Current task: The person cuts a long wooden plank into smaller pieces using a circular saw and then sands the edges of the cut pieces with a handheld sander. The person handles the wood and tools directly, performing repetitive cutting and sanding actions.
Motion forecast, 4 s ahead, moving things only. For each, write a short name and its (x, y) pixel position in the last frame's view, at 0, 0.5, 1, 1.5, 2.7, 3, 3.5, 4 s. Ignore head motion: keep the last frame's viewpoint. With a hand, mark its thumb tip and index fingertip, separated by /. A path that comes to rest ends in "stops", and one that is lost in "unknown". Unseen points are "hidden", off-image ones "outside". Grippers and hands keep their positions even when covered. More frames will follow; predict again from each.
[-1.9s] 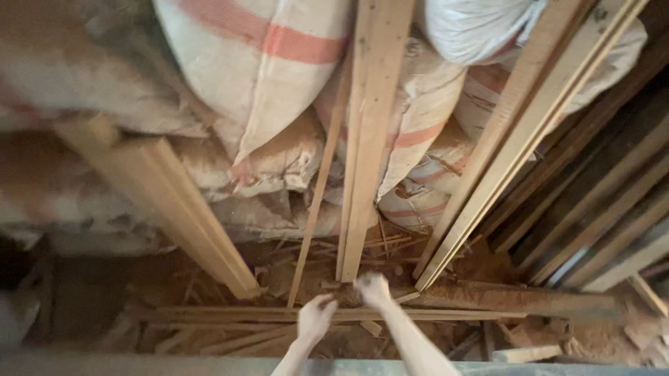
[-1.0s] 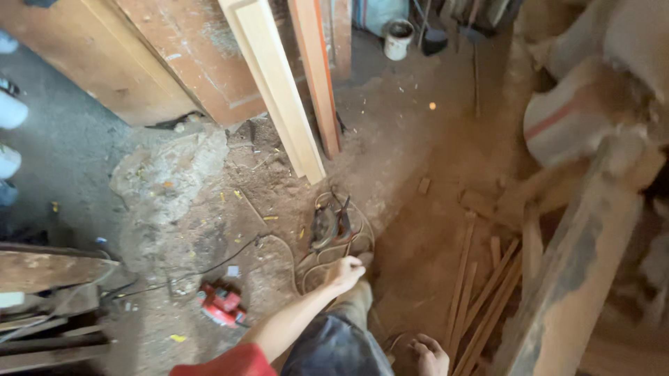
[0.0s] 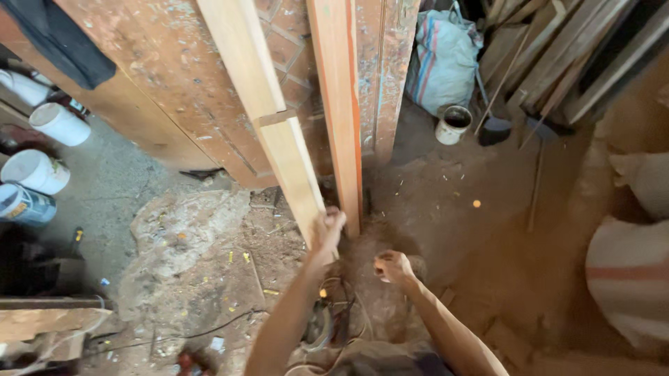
long wooden plank with a red stripe: (340, 115) (322, 103) (358, 145) (278, 281) outside outside outside outside
left hand: (343, 216)/(339, 211) (343, 87)/(312, 94) (407, 180)/(371, 185) (389, 327)/(364, 345) unknown
right hand: (374, 259)/(375, 259) (395, 165)/(391, 170) (405, 140)/(384, 140) (361, 285)/(342, 285) outside outside outside outside

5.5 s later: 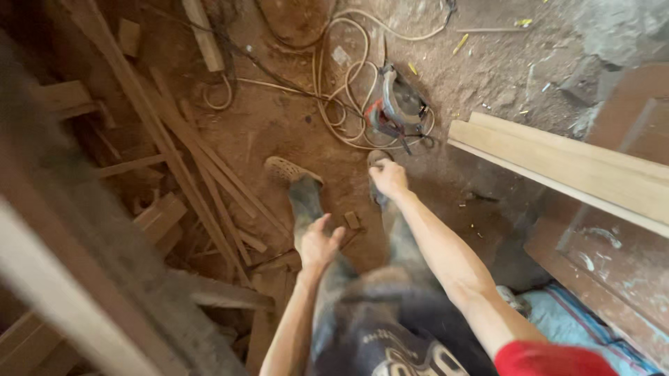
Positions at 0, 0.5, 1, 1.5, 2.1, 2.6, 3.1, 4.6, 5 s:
long wooden plank with a red stripe: (63, 287) (63, 287) (63, 287) (63, 287) (128, 301) outside stops
red and grey circular saw: (399, 107) (377, 80) (419, 94) (381, 166) (332, 265) (273, 295) (262, 287) (278, 283) (282, 283)
left hand: (342, 229)/(329, 214) (365, 175)/(357, 173) (350, 225)/(341, 224) (310, 308)/(301, 305) (247, 328)/(192, 354) (242, 349)/(211, 360) (267, 328)/(265, 307) (230, 364)/(233, 351) (229, 368)/(234, 351)
right hand: (373, 168)/(377, 163) (363, 121)/(370, 99) (420, 98)/(419, 97) (386, 202)/(382, 188) (361, 323)/(359, 313) (297, 358)/(292, 347) (280, 351)/(269, 335) outside/(273, 370) outside/(275, 374)

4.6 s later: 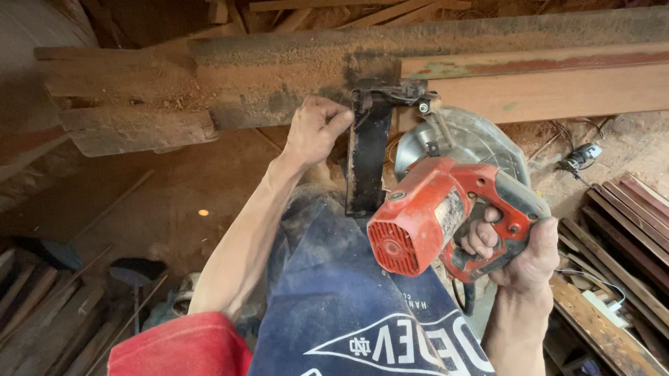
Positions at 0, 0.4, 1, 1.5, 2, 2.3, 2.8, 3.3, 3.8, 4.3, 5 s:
red and grey circular saw: (450, 193) (449, 196) (451, 196) (453, 195) (454, 193) (453, 193) (455, 191) (456, 190) (459, 185) (459, 182) (457, 176)
right hand: (562, 223)/(493, 223) (565, 232)/(495, 227) (569, 237)/(499, 235) (573, 237)/(501, 234) (574, 233)/(501, 232) (577, 232)/(502, 230) (580, 228)/(504, 228) (586, 228)/(508, 228) (592, 225)/(513, 222) (588, 228)/(513, 218) (589, 224)/(512, 213)

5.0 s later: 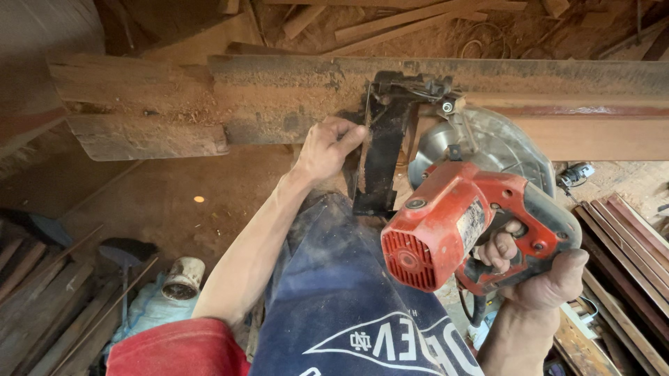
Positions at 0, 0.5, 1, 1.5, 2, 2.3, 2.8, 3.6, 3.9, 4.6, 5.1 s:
long wooden plank with a red stripe: (567, 125) (567, 125) (567, 125) (567, 125) (567, 125) (620, 85) (591, 91) (564, 110) (550, 101) (600, 75) (622, 35)
red and grey circular saw: (466, 200) (466, 194) (469, 188) (471, 178) (477, 162) (529, 203) (511, 222) (512, 212) (515, 213) (503, 209) (495, 204)
left hand: (362, 131)/(358, 134) (361, 132)/(357, 136) (361, 135)/(359, 137) (358, 137)/(355, 139) (341, 122)/(356, 127) (393, 119)/(407, 78) (359, 124)/(400, 86) (372, 156)/(379, 119) (368, 168)/(368, 130) (357, 124)/(378, 41) (354, 98)/(380, 7)
right hand: (590, 265)/(515, 241) (589, 261)/(517, 237) (547, 245)/(521, 225) (526, 234)/(519, 202) (518, 209)/(524, 164) (516, 245)/(535, 228) (499, 243)/(512, 225) (499, 230)/(512, 213) (500, 230)/(513, 213) (490, 225)/(501, 210) (483, 227)/(492, 215)

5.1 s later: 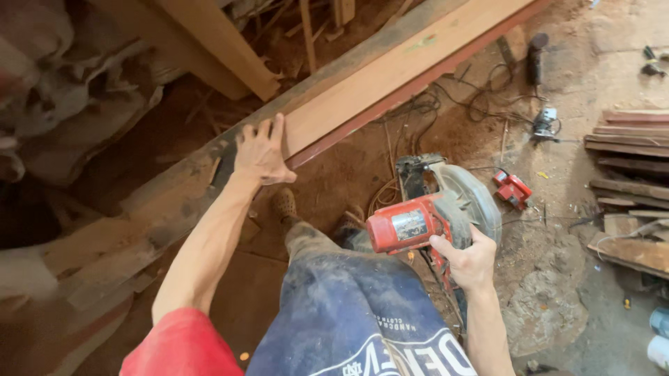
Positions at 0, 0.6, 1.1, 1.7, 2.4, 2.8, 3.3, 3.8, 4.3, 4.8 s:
long wooden plank with a red stripe: (402, 71) (360, 97) stops
red and grey circular saw: (437, 214) (373, 204) (346, 186) (362, 189) (363, 192) (361, 192) (365, 191) (362, 193) (355, 189) (345, 187)
left hand: (290, 181)/(276, 116) (256, 162)/(254, 159) (275, 175)/(280, 178) (273, 170)/(280, 170) (277, 170)/(284, 170) (278, 171)/(285, 171) (281, 171)/(287, 171) (281, 172)/(288, 174) (280, 169)/(288, 172) (277, 168)/(285, 173)
right hand: (435, 239)/(443, 224) (389, 255)/(392, 232) (418, 173)/(377, 170) (436, 182)/(408, 205) (435, 189)/(411, 210) (432, 192)/(408, 207) (437, 192)/(413, 209) (430, 191)/(410, 209) (414, 185)/(401, 201) (397, 191)/(389, 192)

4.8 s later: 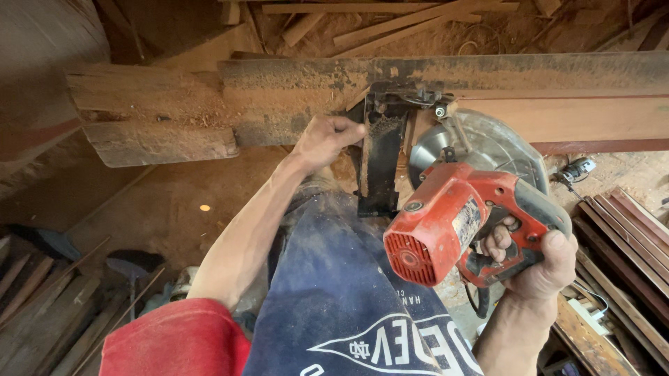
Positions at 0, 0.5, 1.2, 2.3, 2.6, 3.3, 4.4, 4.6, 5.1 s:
long wooden plank with a red stripe: (559, 121) (559, 121) (559, 121) (559, 121) (559, 121) (559, 121) (623, 133) (646, 222) (550, 327)
red and grey circular saw: (463, 195) (462, 194) (462, 191) (462, 183) (464, 182) (459, 165) (471, 272) (469, 315) outside
left hand: (366, 131)/(361, 134) (365, 130)/(361, 138) (363, 130)/(359, 134) (361, 136)/(357, 142) (359, 139)/(357, 144) (353, 136)/(358, 136) (353, 132)/(398, 85) (368, 184)/(407, 127) (401, 303)/(414, 249)
right hand: (557, 239)/(511, 219) (548, 242)/(514, 209) (548, 242)/(523, 205) (548, 236)/(519, 208) (549, 236)/(521, 201) (515, 209)/(516, 179) (461, 293)/(475, 280) (461, 333)/(470, 322) outside

